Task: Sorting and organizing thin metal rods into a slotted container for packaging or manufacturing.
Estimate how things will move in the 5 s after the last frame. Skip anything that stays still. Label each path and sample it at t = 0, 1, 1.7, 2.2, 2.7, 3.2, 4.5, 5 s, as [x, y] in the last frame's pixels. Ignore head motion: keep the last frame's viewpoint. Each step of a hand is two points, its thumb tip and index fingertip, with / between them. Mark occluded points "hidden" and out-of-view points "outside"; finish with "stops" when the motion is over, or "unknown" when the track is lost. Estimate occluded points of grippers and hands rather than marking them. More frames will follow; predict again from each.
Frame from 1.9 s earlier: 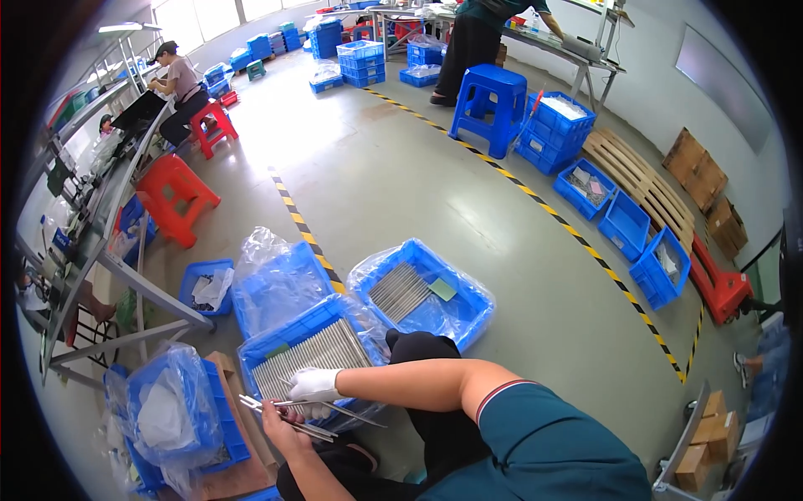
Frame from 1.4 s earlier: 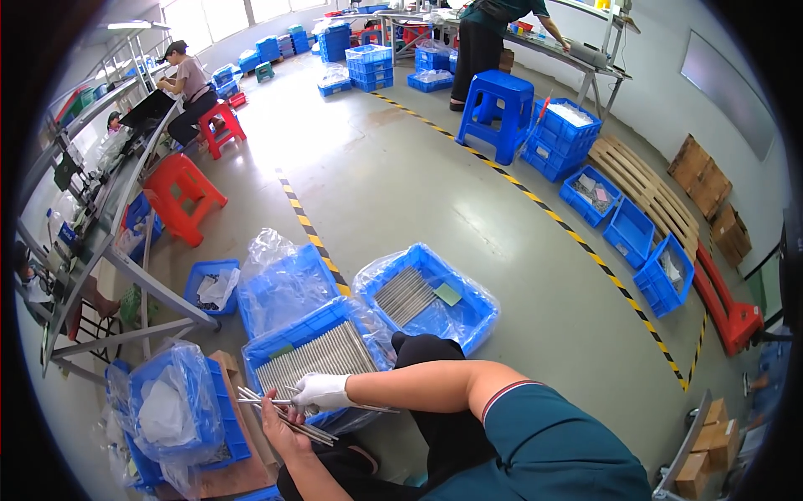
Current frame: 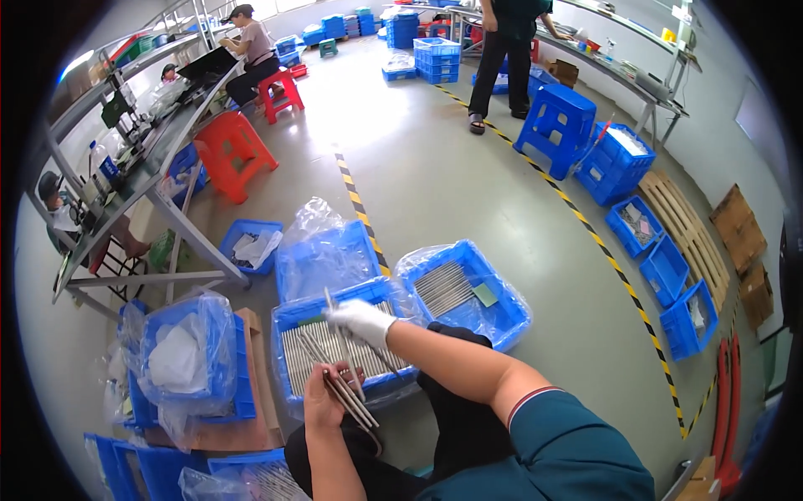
bundle of thin metal rods: [341, 382] [316, 384] [318, 384] [321, 382] [340, 379] [335, 383] [370, 327] [343, 354]
left hand: [312, 366]/[332, 379] [303, 364]/[318, 368] [298, 362]/[313, 359] [306, 362]/[323, 357] [335, 359]/[348, 366] [325, 363]/[343, 371] [393, 355]/[396, 361] [371, 355]/[381, 367]
right hand: [323, 309]/[332, 326] [323, 373]/[310, 338] [327, 370]/[342, 378] [322, 365]/[329, 378] [316, 345]/[327, 352] [332, 304]/[344, 320] [389, 331]/[388, 318] [343, 333]/[345, 332]

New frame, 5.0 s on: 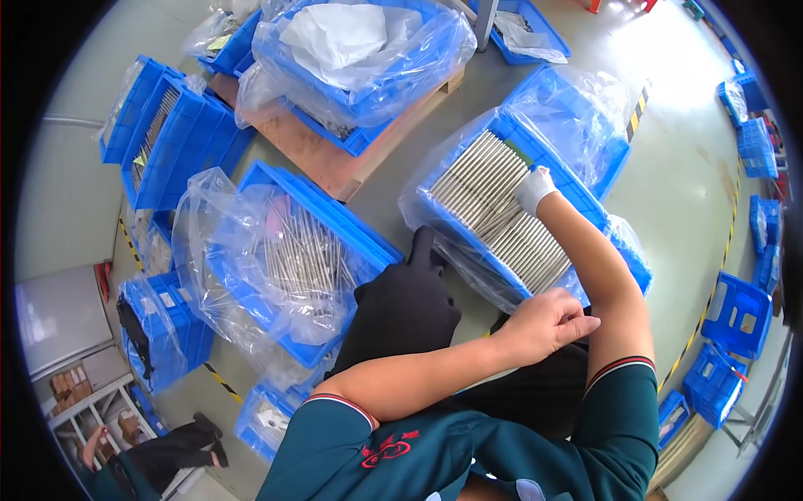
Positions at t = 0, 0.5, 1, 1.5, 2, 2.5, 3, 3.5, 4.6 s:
bundle of thin metal rods: hidden hidden hidden hidden hidden [592, 285] [586, 285] [572, 299] [628, 261]
left hand: [595, 327]/[574, 331] [593, 317]/[568, 327] [589, 314]/[568, 325] [587, 317]/[569, 326] [580, 306]/[568, 320] [558, 295]/[547, 311] [562, 282]/[549, 300] [558, 284]/[548, 299] [516, 186]/[532, 209]
right hand: [532, 200]/[533, 201] [510, 201]/[511, 202] [517, 213]/[513, 208] [519, 225]/[517, 222] [551, 214]/[548, 214] [606, 306]/[606, 300] [594, 294]/[596, 288] [573, 311]/[575, 309] [620, 282]/[617, 275]

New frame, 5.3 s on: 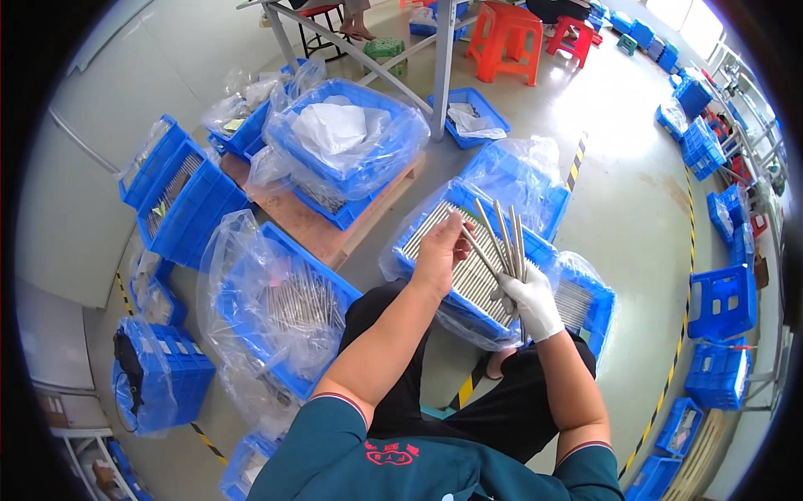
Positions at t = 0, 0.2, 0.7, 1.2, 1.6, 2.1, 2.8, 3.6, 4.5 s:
bundle of thin metal rods: [511, 261] [505, 255] [508, 248] [527, 237] [540, 255] [544, 264] [494, 258] stops
left hand: [454, 215]/[469, 229] [471, 226]/[485, 237] [492, 243]/[500, 256] [480, 238]/[486, 252] [520, 277]/[516, 298] [505, 265]/[514, 280] [448, 225]/[461, 239] [467, 234]/[483, 245] [467, 240]/[479, 253]
right hand: [504, 275]/[502, 275] [501, 264]/[499, 268] [503, 260]/[500, 260] [516, 238]/[516, 246] [542, 227]/[540, 238] [547, 239]/[544, 247] [498, 265]/[495, 270] [496, 265]/[491, 261] [490, 257]/[485, 262]

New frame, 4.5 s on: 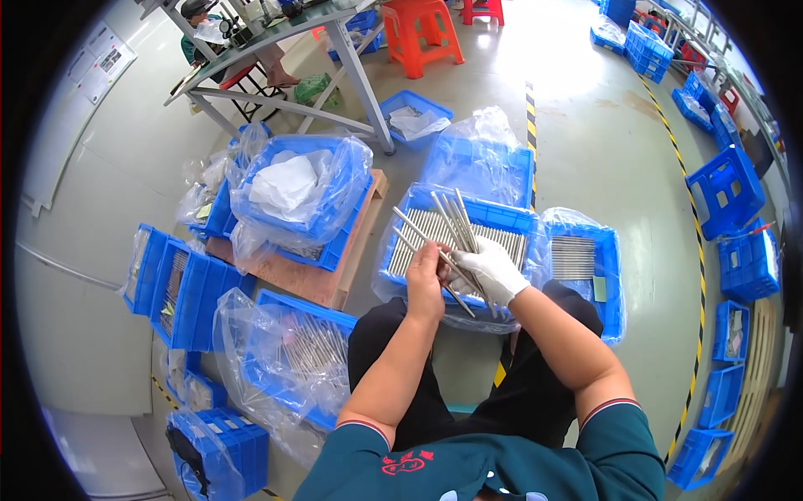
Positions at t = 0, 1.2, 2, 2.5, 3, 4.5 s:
bundle of thin metal rods: [457, 250] [492, 257] [455, 258] [445, 263] [451, 257] [468, 263]
left hand: [428, 244]/[445, 251] [459, 262]/[466, 285] [417, 241]/[434, 251] [398, 237]/[420, 240] [432, 243]/[451, 245] [466, 255]/[471, 276]
right hand: [455, 251]/[454, 257] [495, 209]/[498, 221] [470, 246]/[476, 253] [466, 267]/[465, 267] [456, 255]/[448, 247] [469, 216]/[472, 229]

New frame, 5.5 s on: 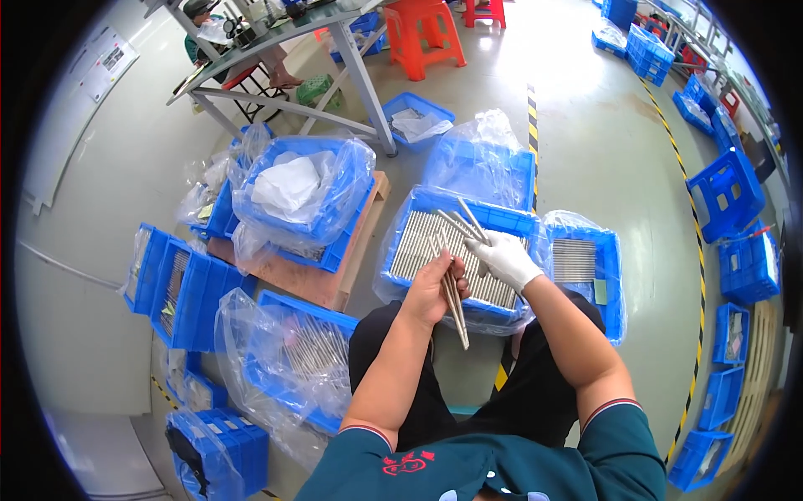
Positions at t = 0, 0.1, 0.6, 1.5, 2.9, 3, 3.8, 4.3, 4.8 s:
bundle of thin metal rods: [455, 276] [452, 273] [443, 272] [442, 273] [468, 298] [471, 291] [441, 276] [454, 280] [443, 280]
left hand: [442, 250]/[457, 265] [425, 243]/[444, 252] [417, 241]/[437, 242] [425, 240]/[443, 242] [466, 261]/[473, 282] [452, 253]/[468, 277] [419, 240]/[439, 246] [453, 249]/[465, 255] [429, 242]/[445, 245]
right hand: [469, 240]/[475, 253] [476, 244]/[477, 257] [473, 267]/[467, 267] [466, 267]/[465, 270] [513, 196]/[515, 213] [474, 233]/[478, 248] [467, 260]/[471, 276] [464, 254]/[455, 256] [467, 267]/[465, 277]

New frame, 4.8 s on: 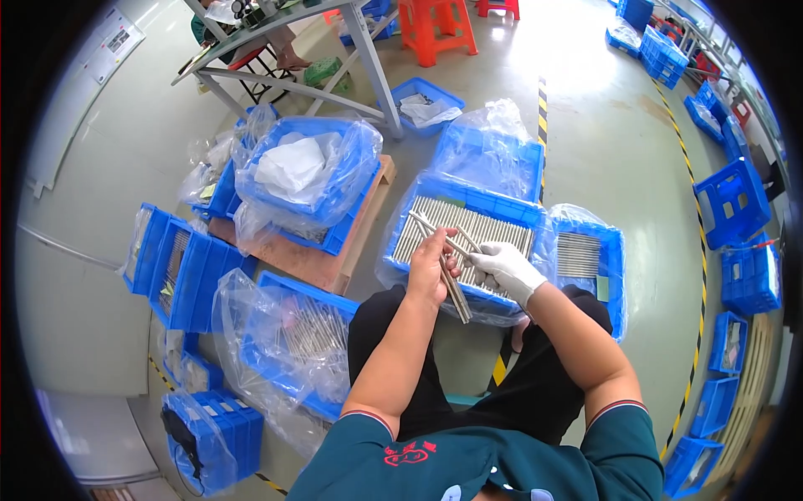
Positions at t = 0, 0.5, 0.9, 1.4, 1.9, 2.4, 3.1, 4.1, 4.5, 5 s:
bundle of thin metal rods: [448, 268] [456, 263] [473, 277] [469, 278] [462, 281] [455, 265] [449, 270] [471, 282] stops
left hand: [436, 229]/[452, 233] [452, 234]/[466, 242] [482, 252]/[484, 271] [458, 239]/[471, 263] [458, 240]/[470, 262] [438, 231]/[454, 243] [433, 231]/[449, 240] [487, 255]/[488, 274] [471, 251]/[479, 272] [467, 244]/[474, 264]
right hand: [473, 256]/[471, 266] [471, 239]/[469, 254] [477, 216]/[478, 233] [495, 211]/[497, 230] [473, 238]/[482, 246] [490, 239]/[482, 248] [467, 242]/[463, 244] [473, 227]/[478, 242] [509, 196]/[509, 217] [478, 245]/[480, 246]

